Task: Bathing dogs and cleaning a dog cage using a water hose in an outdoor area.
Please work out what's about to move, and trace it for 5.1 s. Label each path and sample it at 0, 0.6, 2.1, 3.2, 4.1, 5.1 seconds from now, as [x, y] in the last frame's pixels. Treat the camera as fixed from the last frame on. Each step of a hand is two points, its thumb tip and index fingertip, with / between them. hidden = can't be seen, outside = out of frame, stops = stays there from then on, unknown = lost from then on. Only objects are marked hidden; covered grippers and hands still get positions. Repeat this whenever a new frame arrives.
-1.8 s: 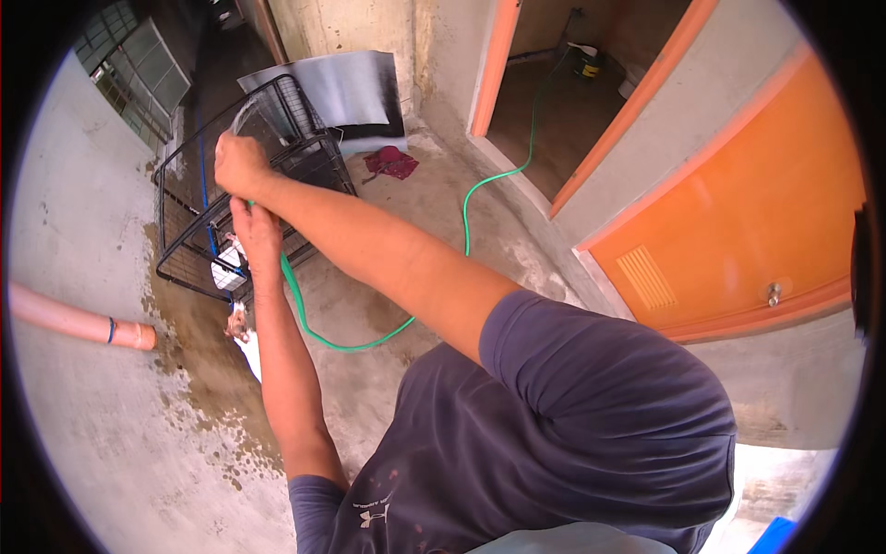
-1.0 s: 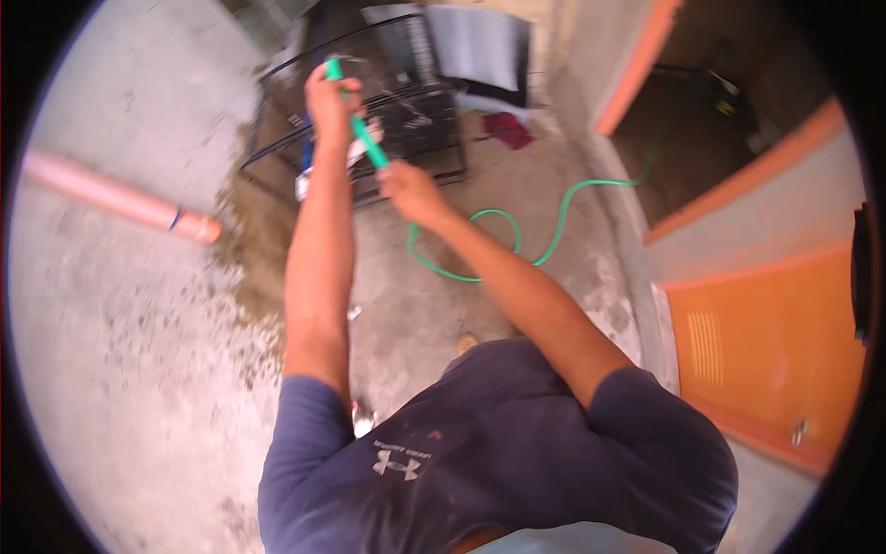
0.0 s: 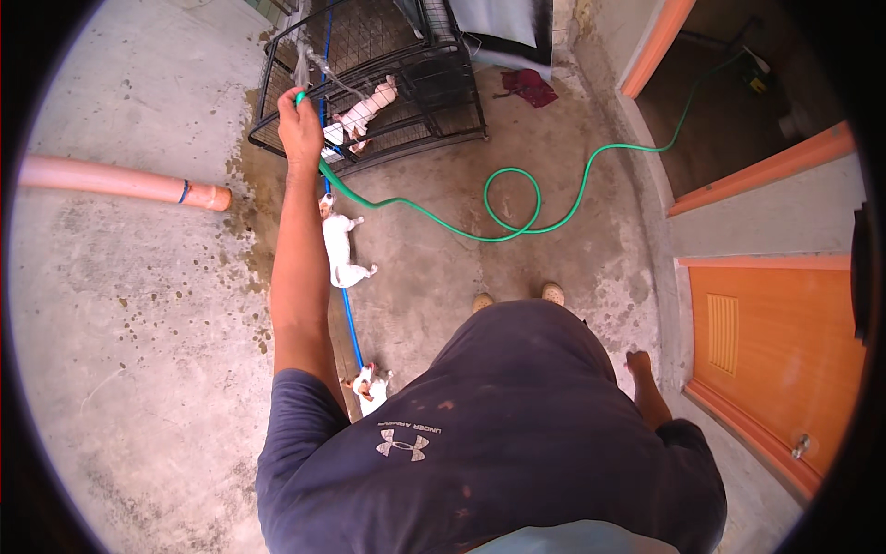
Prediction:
left hand: [305, 98]/[301, 91] [404, 157]/[403, 153] [435, 198]/[430, 192] [376, 193]/[378, 192] [429, 178]/[429, 173] [371, 196]/[371, 194]
right hand: [624, 355]/[629, 360] [617, 331]/[619, 337] [625, 335]/[626, 336] [612, 327]/[614, 328] [612, 334]/[615, 336] [616, 326]/[619, 324]

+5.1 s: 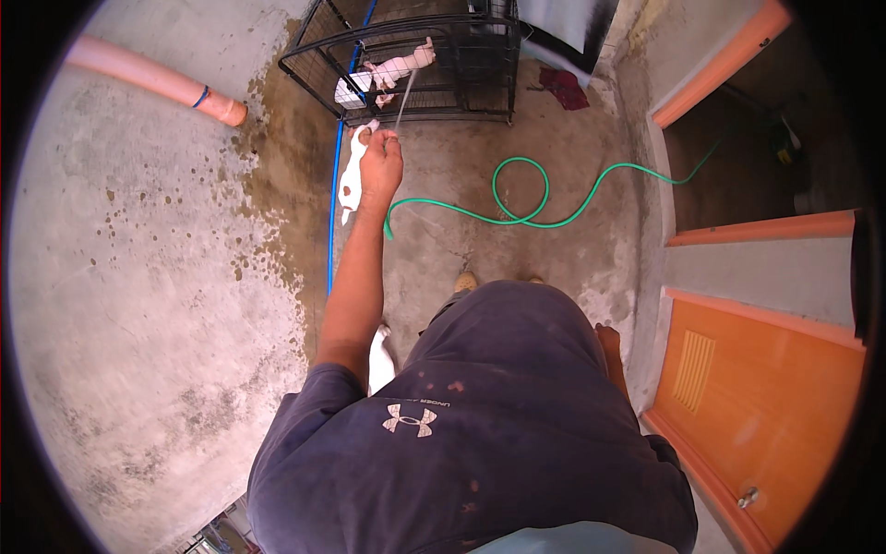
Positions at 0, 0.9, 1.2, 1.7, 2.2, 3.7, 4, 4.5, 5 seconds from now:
left hand: [393, 137]/[392, 136] [398, 131]/[396, 132] [391, 128]/[390, 125] [391, 126]/[390, 123] [392, 116]/[391, 116] [395, 99]/[392, 98] [380, 99]/[379, 97] [353, 89]/[353, 90] [350, 92]/[349, 94]

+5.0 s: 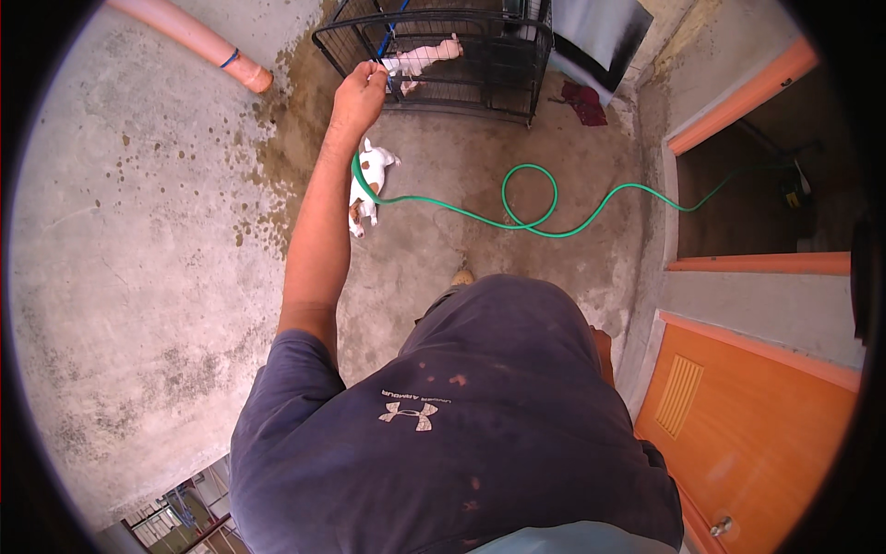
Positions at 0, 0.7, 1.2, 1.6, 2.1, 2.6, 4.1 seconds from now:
left hand: [383, 71]/[380, 73] [395, 67]/[393, 69] [392, 63]/[393, 68] [385, 69]/[386, 71] [375, 72]/[375, 74] [365, 74]/[365, 76] [387, 62]/[387, 65]

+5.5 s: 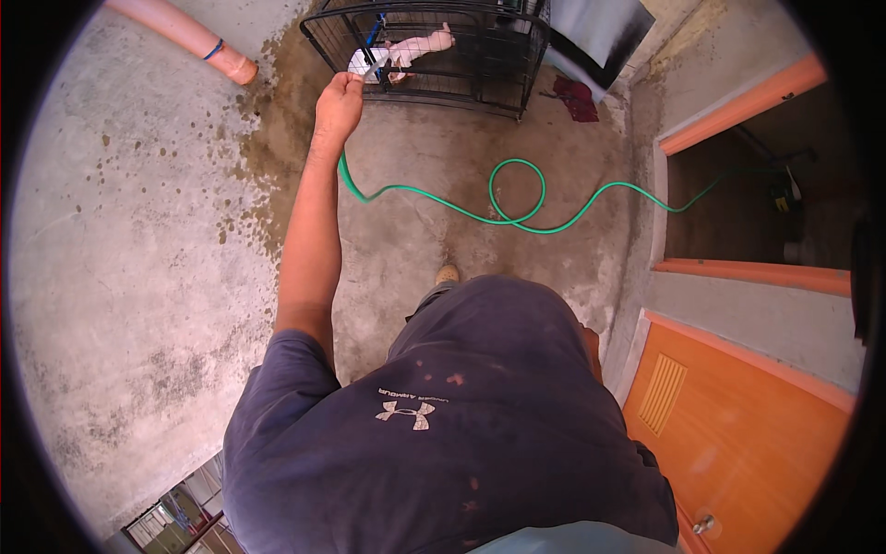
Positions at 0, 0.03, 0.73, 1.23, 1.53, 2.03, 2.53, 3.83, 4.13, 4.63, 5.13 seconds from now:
left hand: [358, 77]/[357, 80] [355, 77]/[355, 81] [355, 87]/[354, 91] [385, 129]/[383, 128] [408, 148]/[404, 144] [418, 161]/[416, 155] [404, 164]/[404, 158] [375, 123]/[373, 115] [373, 118]/[371, 110] [363, 115]/[362, 109] [360, 106]/[357, 102]
right hand: [573, 331]/[576, 331] [574, 331]/[576, 331] [575, 328]/[578, 328] [577, 327]/[578, 328] [578, 316]/[575, 318] [573, 289]/[576, 281] [574, 320]/[578, 320] unknown

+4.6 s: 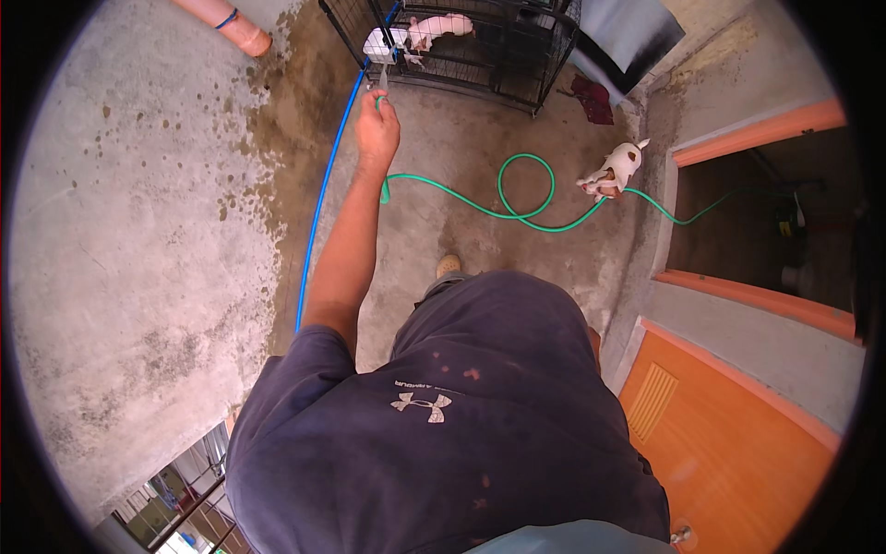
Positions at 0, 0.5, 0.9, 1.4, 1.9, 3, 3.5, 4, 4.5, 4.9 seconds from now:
left hand: [384, 99]/[382, 93] [382, 90]/[379, 84] [386, 92]/[383, 85] [392, 94]/[389, 87] [396, 94]/[394, 86] [401, 106]/[398, 99] unknown

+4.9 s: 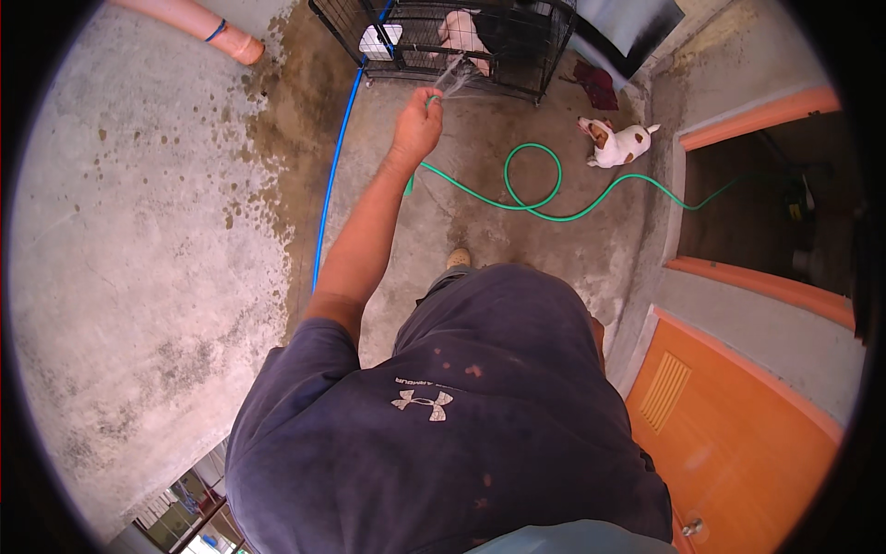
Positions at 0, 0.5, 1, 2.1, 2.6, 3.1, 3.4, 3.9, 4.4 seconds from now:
left hand: [437, 100]/[436, 94] [440, 99]/[440, 93] [438, 84]/[438, 79] [474, 79]/[475, 74] [474, 87]/[476, 81] [461, 93]/[462, 88] [465, 97]/[467, 92] [461, 108]/[461, 103] [463, 115]/[463, 110]

